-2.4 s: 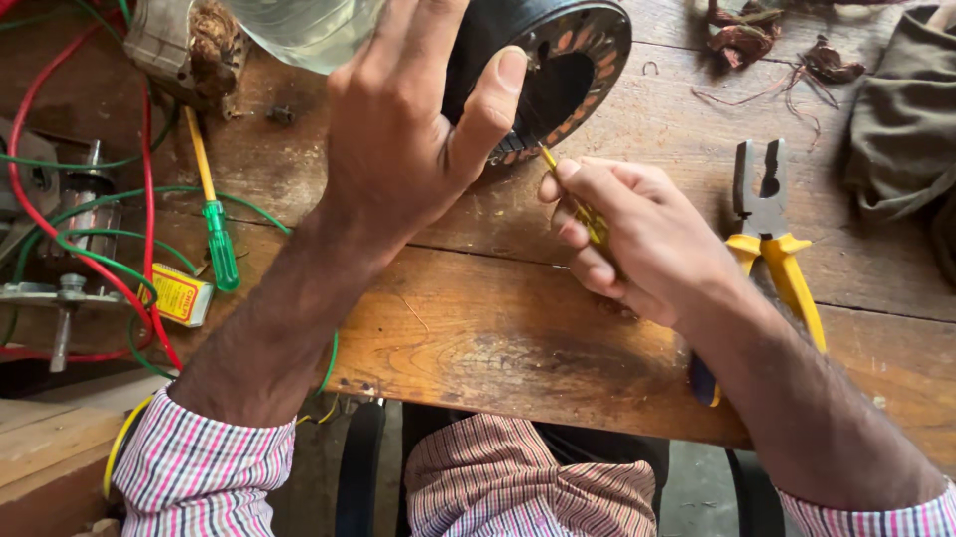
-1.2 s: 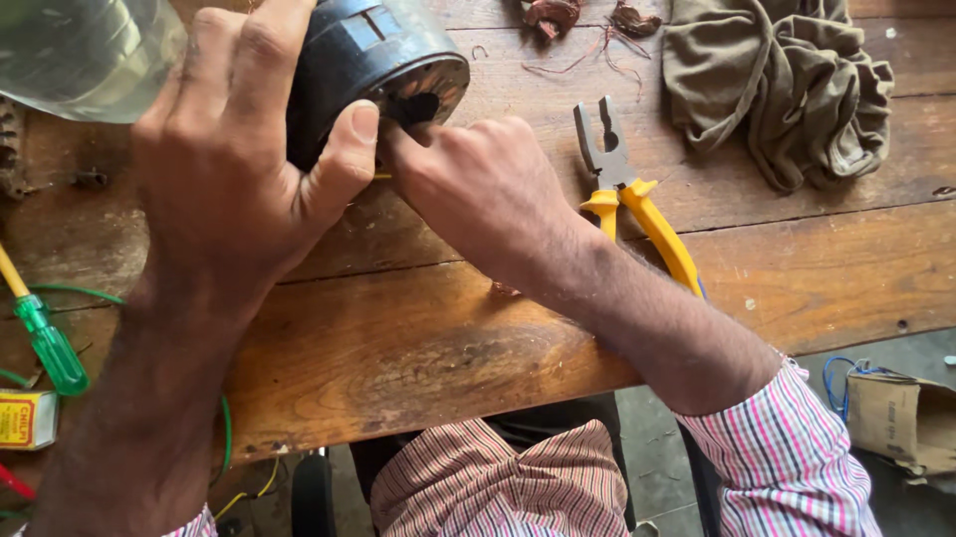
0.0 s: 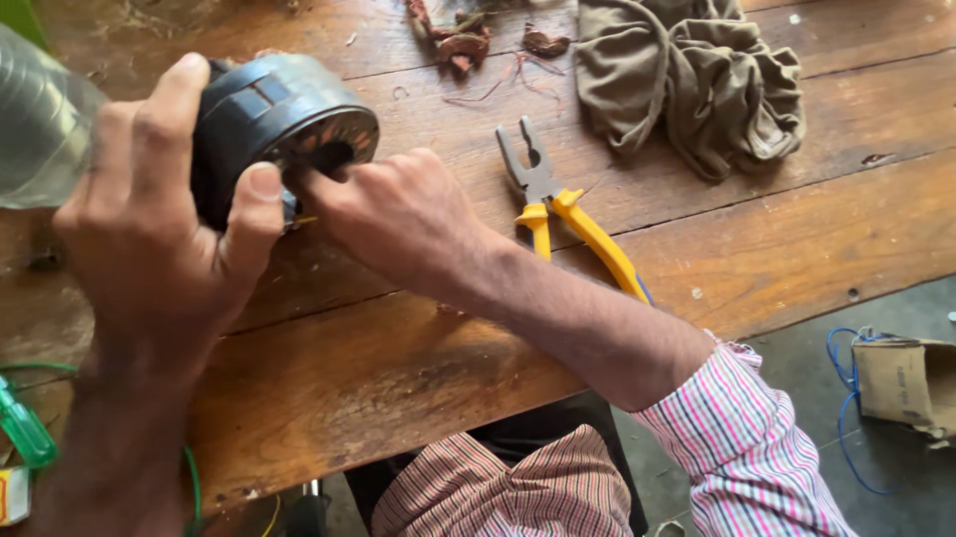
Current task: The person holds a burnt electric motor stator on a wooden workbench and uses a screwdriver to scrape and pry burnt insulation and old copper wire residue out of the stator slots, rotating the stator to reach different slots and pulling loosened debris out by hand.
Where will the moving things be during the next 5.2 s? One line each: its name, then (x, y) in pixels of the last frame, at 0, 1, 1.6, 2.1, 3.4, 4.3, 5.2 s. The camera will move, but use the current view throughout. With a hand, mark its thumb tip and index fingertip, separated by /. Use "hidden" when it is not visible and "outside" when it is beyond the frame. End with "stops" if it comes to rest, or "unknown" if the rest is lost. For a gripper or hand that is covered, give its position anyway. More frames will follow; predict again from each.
round dark motor stator with burnt copper windings: (284, 142) (269, 145) (270, 146) (268, 146) (261, 148) (261, 146) (255, 152)
small yellow screwdriver: (314, 219) hidden (306, 217) (311, 207) (295, 206) (310, 190) (308, 191)
left hand: (260, 180)/(186, 94) (245, 175)/(175, 95) (249, 175)/(176, 96) (252, 179)/(175, 95) (241, 178)/(169, 93) (243, 176)/(163, 96) (176, 145)/(195, 154)
right hand: (326, 203)/(307, 163) (316, 231)/(312, 160) (289, 226)/(290, 181) (287, 222)/(302, 189) (303, 195)/(291, 164) (284, 187)/(268, 182) (284, 187)/(274, 199)

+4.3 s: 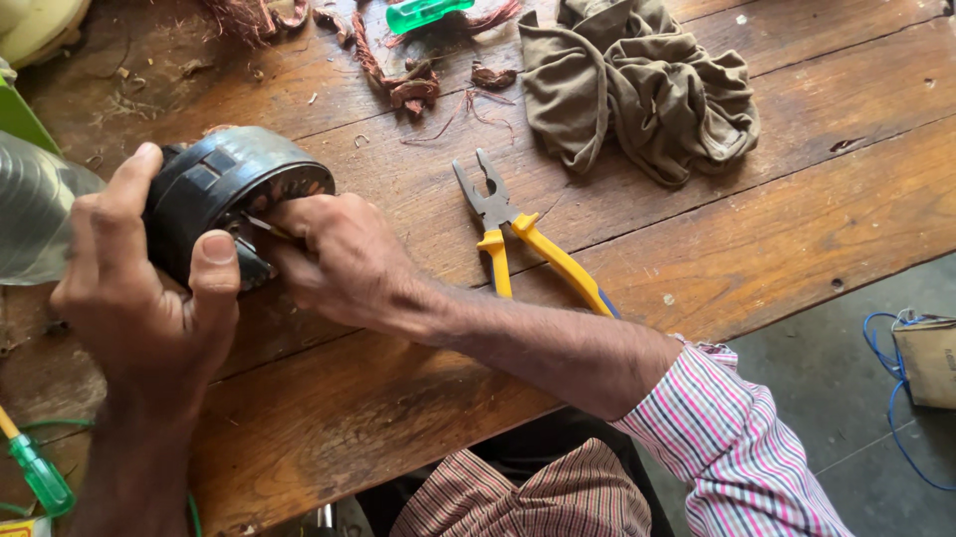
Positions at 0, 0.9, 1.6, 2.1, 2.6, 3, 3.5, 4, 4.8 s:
round dark motor stator with burnt copper windings: (239, 204) (235, 210) (241, 210) (266, 201) (270, 191) (252, 200) (271, 178) (279, 176) (262, 186)
small yellow screwdriver: (291, 237) (289, 239) (296, 266) (367, 256) (385, 216) (390, 218) (398, 231) (385, 224) (363, 211)
left hand: (219, 235)/(146, 173) (157, 215)/(184, 218) (70, 212)/(161, 219) (93, 181)/(181, 178) (205, 206)/(167, 163) (245, 230)/(153, 152) (307, 247)/(309, 178) (311, 239)/(305, 169) (289, 261)/(281, 223)
right hand: (266, 238)/(253, 234) (264, 238)/(258, 250) (290, 265)/(296, 224) (348, 262)/(357, 256) (353, 235)/(354, 213) (362, 243)/(364, 206) (364, 242)/(354, 226) (354, 220)/(348, 235) (343, 218)/(338, 193)

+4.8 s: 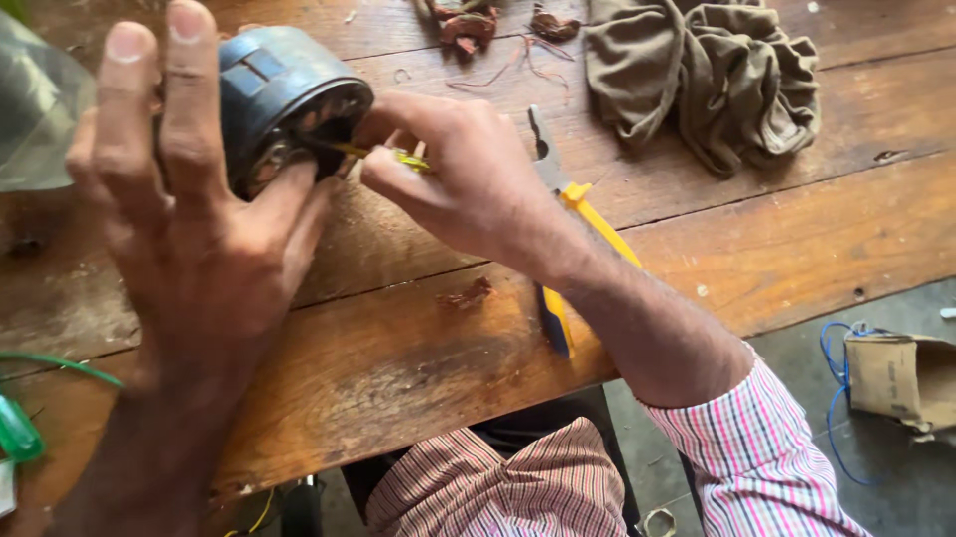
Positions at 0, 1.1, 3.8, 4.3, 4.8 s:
round dark motor stator with burnt copper windings: (281, 112) (218, 90) (206, 155) (205, 156) (270, 133)
small yellow screwdriver: (391, 157) (363, 140) hidden hidden outside
left hand: (302, 203)/(299, 158) (235, 182)/(238, 154) (229, 225)/(206, 197) (237, 224)/(212, 205) (322, 220)/(286, 204)
right hand: (370, 162)/(365, 132) (332, 139)/(362, 121) unknown

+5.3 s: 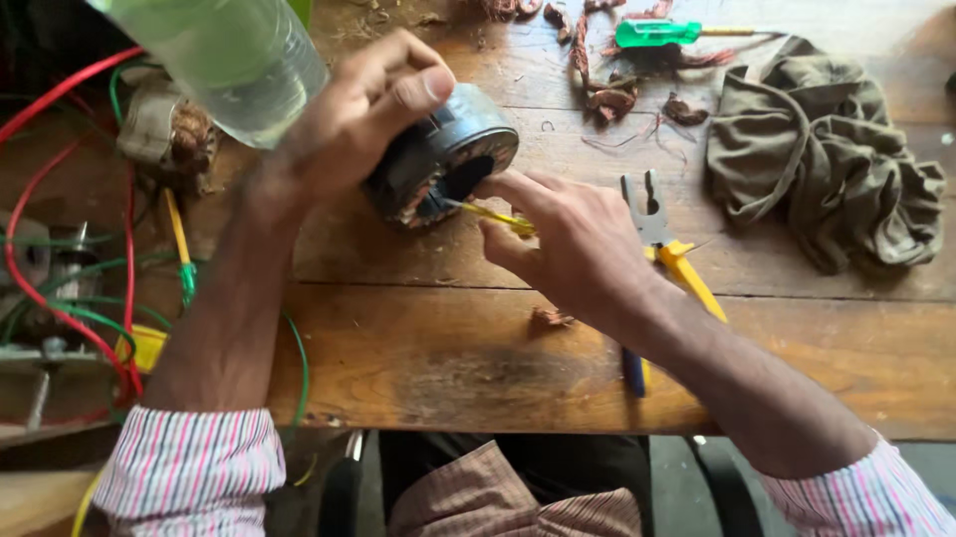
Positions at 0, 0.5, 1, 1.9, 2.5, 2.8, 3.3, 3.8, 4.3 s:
round dark motor stator with burnt copper windings: (444, 154) (459, 157) (446, 157) (465, 132) (514, 111) (533, 118) stops
small yellow screwdriver: (505, 219) (487, 224) (515, 209) (529, 175) (629, 117) (669, 104) (662, 100) (652, 100) (617, 122)
left hand: (439, 83)/(446, 92) (431, 74)/(421, 119) (434, 113)/(415, 119) (433, 104)/(415, 138) (505, 168)/(488, 137) (531, 217)/(511, 184) (540, 232)/(528, 151) (539, 205)/(548, 187) (502, 249)/(533, 217)
right hand: (479, 238)/(479, 194) (475, 229)/(468, 176) (486, 206)/(489, 159) (444, 218)/(510, 90) (554, 162)/(556, 91) (593, 135)/(595, 80) (592, 138)/(595, 70) (597, 128)/(597, 74) (525, 159)/(583, 54)

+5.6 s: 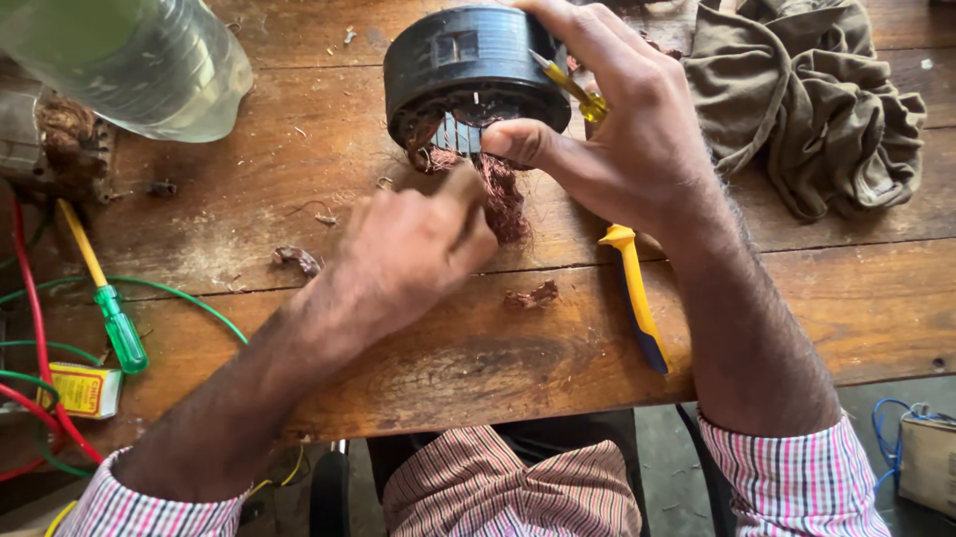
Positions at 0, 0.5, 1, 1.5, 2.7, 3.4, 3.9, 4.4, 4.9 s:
round dark motor stator with burnt copper windings: (476, 84) (476, 82) (477, 84) (493, 87) (502, 85) (501, 84) (497, 83) (478, 80) (456, 96)
small yellow screwdriver: (577, 92) (573, 92) (578, 96) (585, 190) (514, 152) (505, 145) (590, 182) (592, 26) (561, 181)
left hand: (482, 215)/(467, 187) (470, 169)/(455, 135) (471, 179)/(455, 134) (492, 190)/(468, 115) (494, 185)/(484, 117) (487, 180)/(484, 121) (500, 190)/(488, 151) (479, 172)/(455, 99) (457, 150)/(389, 27)
right hand: (485, 154)/(528, 11) (484, 159)/(524, 8) (480, 149)/outside (565, 206)/(562, 175) (526, 182)/(530, 159) (529, 191)/(512, 146) (573, 171)/(554, 161) (591, 58)/(570, 10) (553, 204)/(518, 204)

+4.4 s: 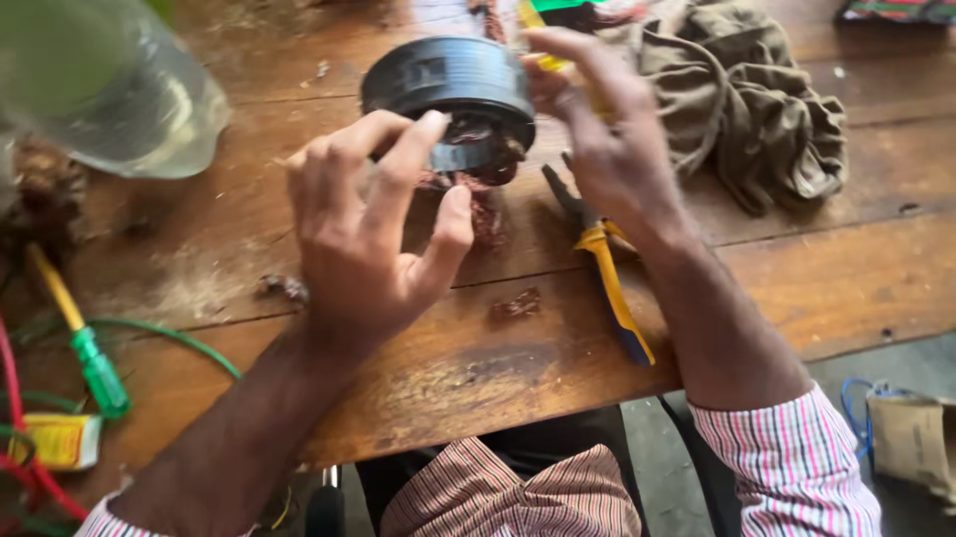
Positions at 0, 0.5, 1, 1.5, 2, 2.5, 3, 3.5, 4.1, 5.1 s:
round dark motor stator with burnt copper windings: (450, 104) (430, 119) (432, 119) (445, 118) stops
small yellow screwdriver: (550, 52) (534, 193) (561, 166) (518, 209) (504, 218) (486, 209) (483, 209) (482, 207) (478, 205) (479, 198)
left hand: (458, 189)/(430, 122) (435, 170)/(363, 60) (434, 209)/(391, 71) (454, 203)/(416, 83) (457, 198)/(418, 91) (456, 200)/(418, 92) (456, 206)/(417, 93) (455, 202)/(418, 92) (445, 203)/(417, 92) (447, 203)/(423, 101)
right hand: (551, 80)/(529, 38) (529, 215)/(495, 217) (530, 183)/(524, 156) (504, 223)/(507, 196) (497, 230)/(488, 203) (505, 237)/(490, 209) (503, 240)/(488, 207) (504, 242)/(486, 211) (502, 244)/(484, 211) (494, 234)/(483, 202)

